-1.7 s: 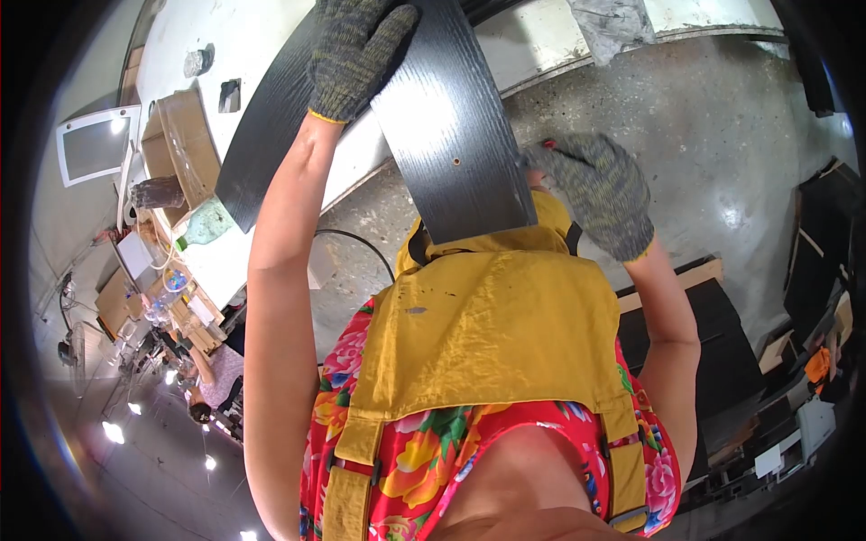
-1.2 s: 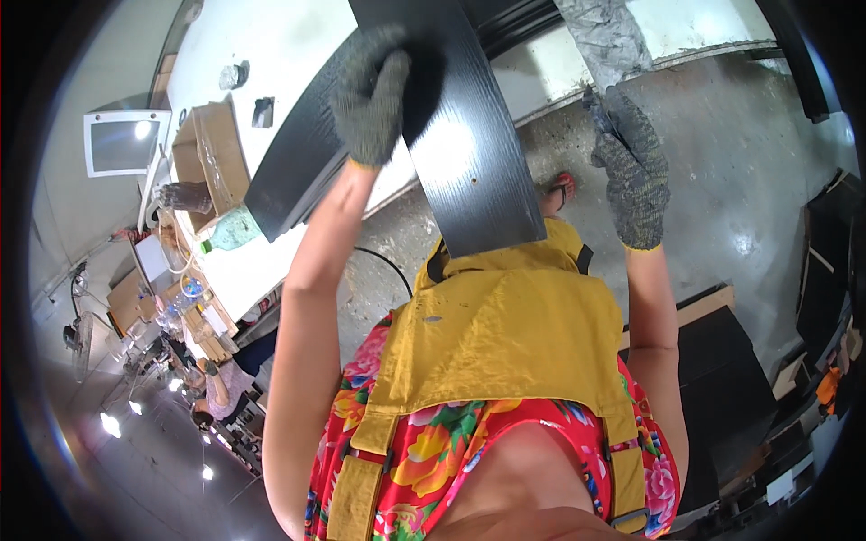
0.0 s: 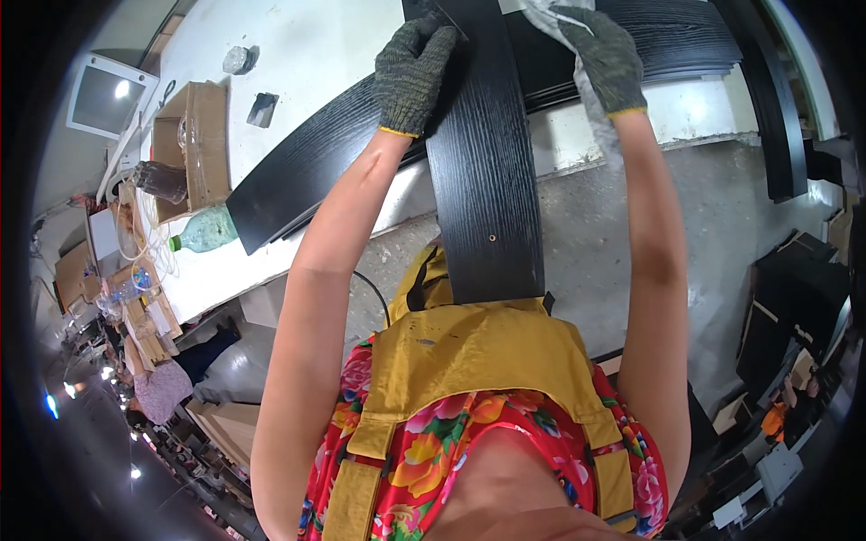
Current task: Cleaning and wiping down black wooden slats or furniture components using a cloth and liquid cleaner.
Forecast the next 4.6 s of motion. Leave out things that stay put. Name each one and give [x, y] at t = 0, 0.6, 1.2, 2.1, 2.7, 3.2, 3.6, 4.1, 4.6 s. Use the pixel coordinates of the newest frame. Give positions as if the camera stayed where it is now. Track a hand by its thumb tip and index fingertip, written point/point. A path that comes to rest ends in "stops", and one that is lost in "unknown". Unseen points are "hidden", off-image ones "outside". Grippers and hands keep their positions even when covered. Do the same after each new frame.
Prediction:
long black wooden slat: [467, 68] [480, 87] [473, 94] [458, 95] [460, 108] [472, 134] [481, 143] stops
grey-white cloth rag: [575, 47] [543, 97] [551, 271] [505, 220] [531, 207] [561, 263] [550, 271] [538, 278] [542, 260]
left hand: [451, 37]/[439, 32] [459, 28]/[460, 32] [461, 28]/[463, 31] [462, 57]/[459, 48] [465, 58]/[459, 51] [486, 58]/[486, 56] [487, 58]/[483, 51] [484, 57]/[477, 50] [487, 56]/[483, 44]
right hand: [567, 29]/[561, 10] [535, 151]/[525, 131] [558, 318]/[545, 306] [539, 193]/[491, 208] [540, 215]/[520, 191] [570, 282]/[569, 252] [524, 306]/[517, 277] [536, 304]/[528, 280] [517, 285]/[511, 257]

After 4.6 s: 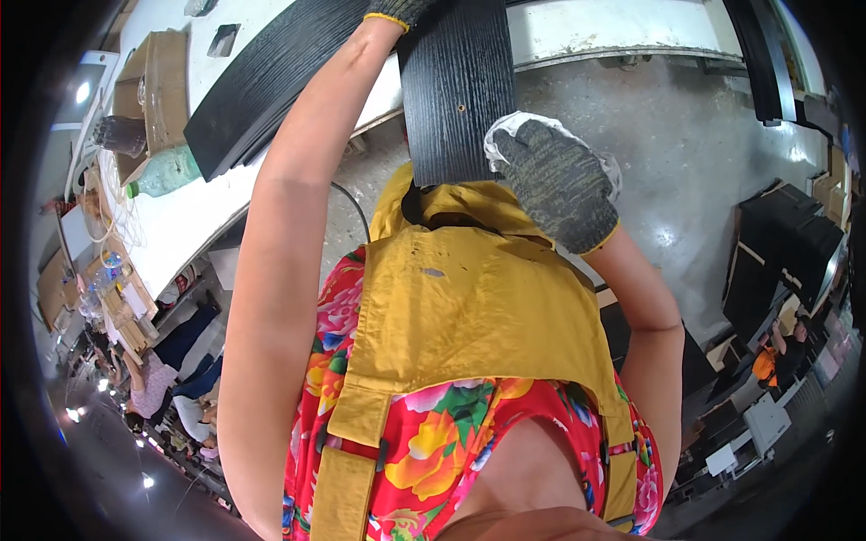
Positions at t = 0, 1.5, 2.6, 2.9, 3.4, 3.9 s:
long black wooden slat: [455, 34] [443, 21] outside stops
grey-white cloth rag: [534, 135] [531, 181] [605, 195] [589, 183] [575, 223] [571, 202]
thin metal scraper blade: hidden hidden [220, 9] [203, 28] outside [200, 9]
left hand: outside outside [238, 27]/[247, 25] [215, 29]/[221, 35] [214, 8]/[215, 14] [193, 19]/[194, 17]
right hand: [507, 170]/[498, 138] [527, 211]/[514, 190] [630, 171]/[607, 160] [616, 161]/[595, 146] [605, 194]/[586, 173] [608, 193]/[593, 170]

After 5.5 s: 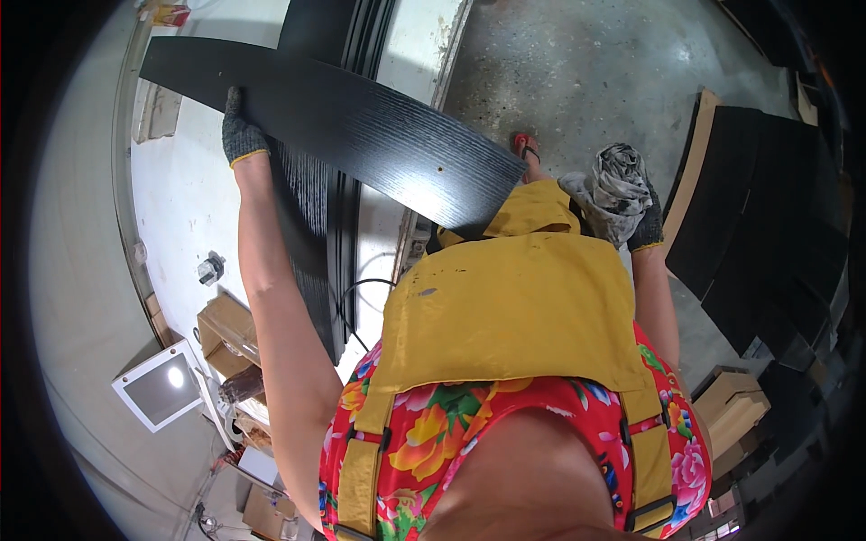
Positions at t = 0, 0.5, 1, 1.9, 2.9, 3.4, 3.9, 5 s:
long black wooden slat: [325, 115] [291, 98] [311, 51] [306, 69] [345, 91] [353, 106] [353, 113] [368, 117]
grey-white cloth rag: [612, 189] [530, 182] [595, 181] [624, 137] [718, 132] [683, 135] [626, 136] outside
left hand: [236, 89]/[245, 78] [235, 94]/[237, 88] [261, 62]/[254, 62] [210, 121]/[212, 109] [227, 95]/[244, 96] [267, 73]/[272, 73] [182, 245]/[183, 205] [330, 323]/[316, 318]
right hand: [642, 172]/[623, 159] [524, 163]/[517, 132] [595, 133]/[571, 108] [649, 76]/[637, 67] [738, 116]/[738, 102] [705, 119]/[703, 100] [647, 91]/[636, 67] outside

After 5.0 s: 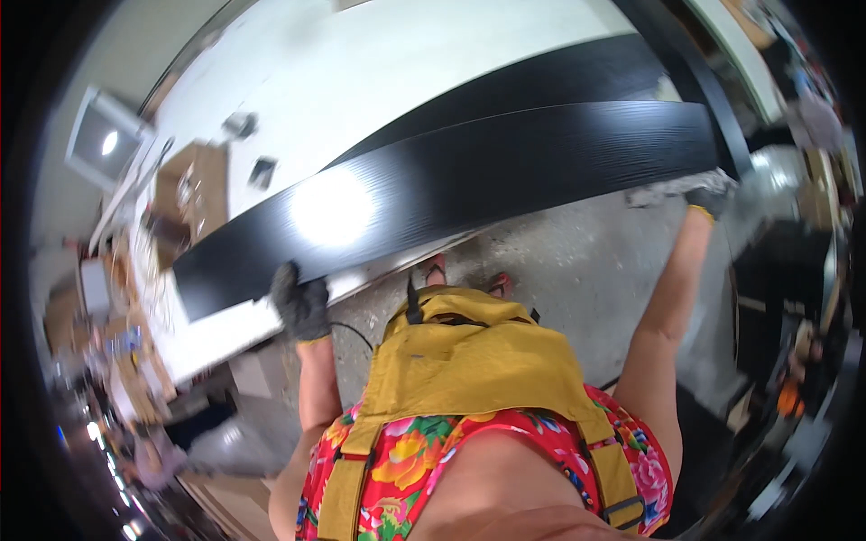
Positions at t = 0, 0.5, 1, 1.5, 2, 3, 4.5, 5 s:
long black wooden slat: [453, 176] [414, 145] [415, 162] [415, 162] [415, 162] [466, 106] [663, 125] [715, 123]
grey-white cloth rag: [683, 187] [616, 142] [552, 126] [345, 197] [239, 278] [647, 91] [723, 333] [717, 370]
left hand: [292, 272]/[284, 256] [386, 219]/[369, 201] [341, 265]/[363, 263] [256, 300]/[244, 280] [206, 320]/[191, 298] [258, 254]/[237, 257] outside [693, 75]/[688, 53]
right hand: [729, 183]/[727, 177] [691, 104]/[682, 90] [566, 45]/[557, 31] [351, 203]/[328, 174] [251, 292]/[236, 270] [675, 58]/[682, 54] [758, 321]/[760, 318] [742, 356]/[743, 355]

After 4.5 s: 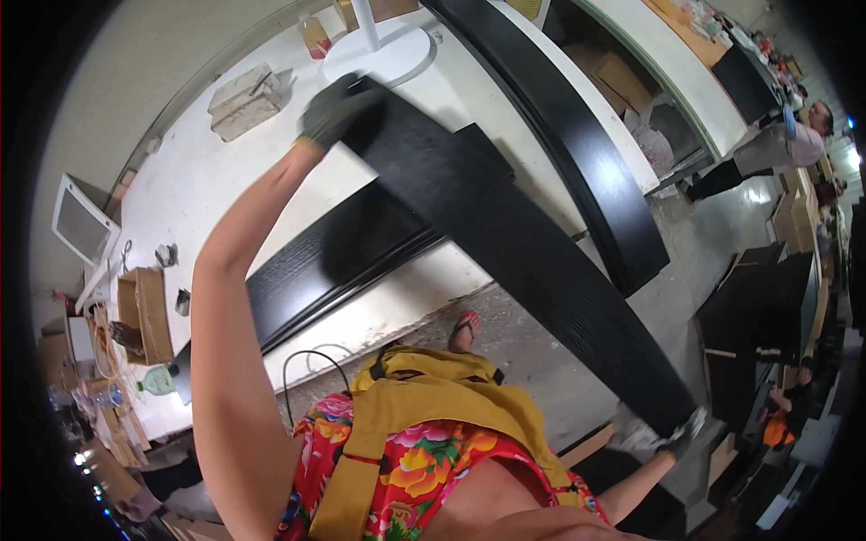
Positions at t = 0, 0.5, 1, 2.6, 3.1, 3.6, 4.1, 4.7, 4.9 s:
long black wooden slat: [507, 243] [617, 205] [581, 140] [438, 78] stops
grey-white cloth rag: [649, 430] [641, 468] [627, 337] [277, 348] [462, 158] [243, 336] [249, 408] [241, 338] [342, 233]
left hand: [371, 96]/[350, 79] [585, 145]/[581, 114] [598, 186]/[596, 153] [254, 259]/[259, 242] [191, 367]/[181, 377] [196, 378]/[190, 366] [205, 399]/[206, 383] [205, 376]/[190, 380] [202, 351]/[185, 346]
right hand: [696, 415]/[703, 407] [674, 453]/[679, 448] [682, 324]/[678, 319] [283, 346]/[275, 340] [467, 158]/[489, 121] [251, 328]/[223, 294] [256, 394]/[233, 401] [252, 331]/[229, 320] [349, 227]/[342, 200]

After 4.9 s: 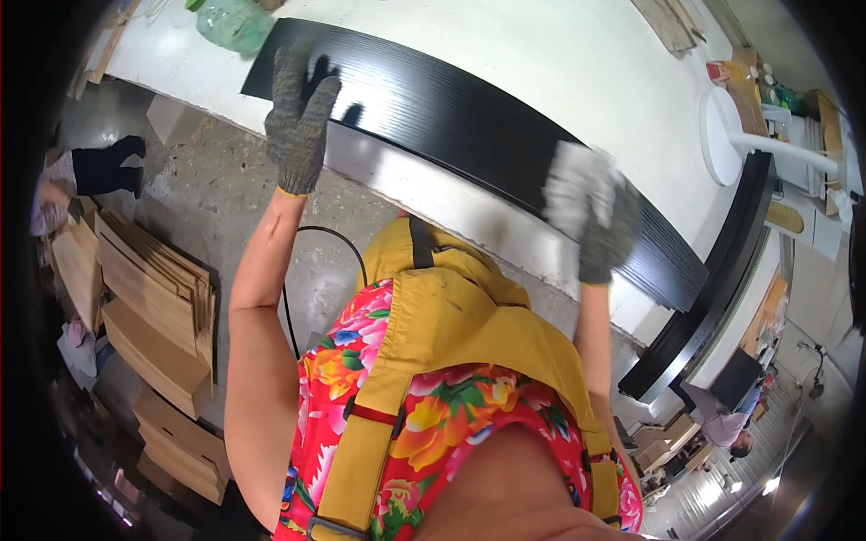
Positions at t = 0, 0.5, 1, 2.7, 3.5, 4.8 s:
grey-white cloth rag: [579, 187] [664, 224] [597, 182] [548, 41] [543, 41] [375, 119]
green plastic bottle: [233, 22] [233, 22] [233, 22] [515, 202] [528, 207] [588, 216]
left hand: [325, 81]/[305, 46] [533, 221]/[554, 184] [323, 156]/[299, 133] [492, 210]/[502, 170] [525, 225]/[523, 171] [567, 224]/[583, 183]
right hand: [592, 197]/[613, 178] [668, 231]/[689, 231] [606, 194]/[625, 171] [552, 59]/[525, 34] [529, 73]/[519, 52] [401, 115]/[376, 85]

